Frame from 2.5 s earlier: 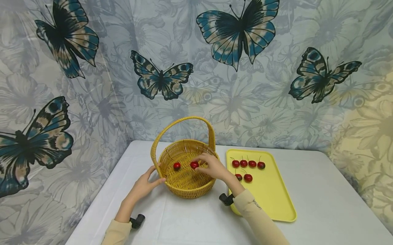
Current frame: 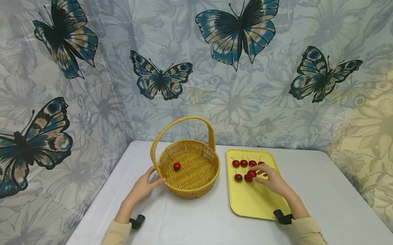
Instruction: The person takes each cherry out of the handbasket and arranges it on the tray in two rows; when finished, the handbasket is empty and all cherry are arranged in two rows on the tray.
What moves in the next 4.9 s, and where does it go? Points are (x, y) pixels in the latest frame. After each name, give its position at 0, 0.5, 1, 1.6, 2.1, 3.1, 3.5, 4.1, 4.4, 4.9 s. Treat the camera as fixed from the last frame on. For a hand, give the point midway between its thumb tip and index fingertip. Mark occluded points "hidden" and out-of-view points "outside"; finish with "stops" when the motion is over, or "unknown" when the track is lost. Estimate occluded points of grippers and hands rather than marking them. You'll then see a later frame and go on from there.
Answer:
right hand: (257, 175) (263, 177) (263, 177) (262, 176) (258, 171) (227, 164) (210, 166) (194, 168) (190, 166) (186, 166)

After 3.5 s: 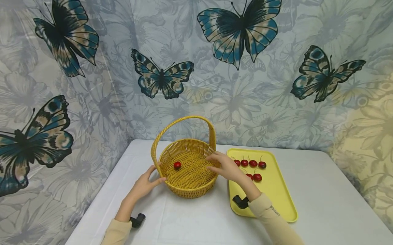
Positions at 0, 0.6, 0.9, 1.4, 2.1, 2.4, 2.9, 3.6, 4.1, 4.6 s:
right hand: (211, 166) (195, 167) (191, 165) (187, 165) (185, 161) (184, 160) (183, 164) (182, 167) stops

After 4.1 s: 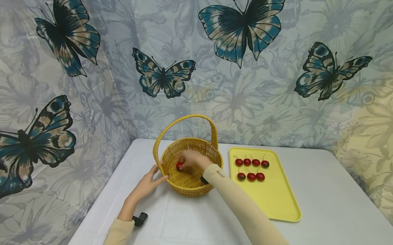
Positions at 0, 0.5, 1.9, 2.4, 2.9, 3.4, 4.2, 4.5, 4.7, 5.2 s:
red cherry: (179, 166) (180, 166) (177, 158) (179, 158) (186, 158) (194, 157) (217, 158) (229, 159) (237, 160) (254, 164)
right hand: (183, 167) (184, 167) (181, 160) (184, 160) (189, 159) (199, 158) (223, 160) (235, 160) (242, 161) (259, 166)

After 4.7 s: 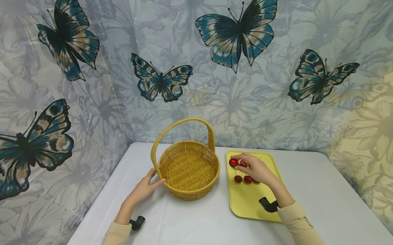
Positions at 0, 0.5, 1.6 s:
red cherry: (233, 162) (251, 166) hidden
right hand: (238, 163) (255, 168) unknown

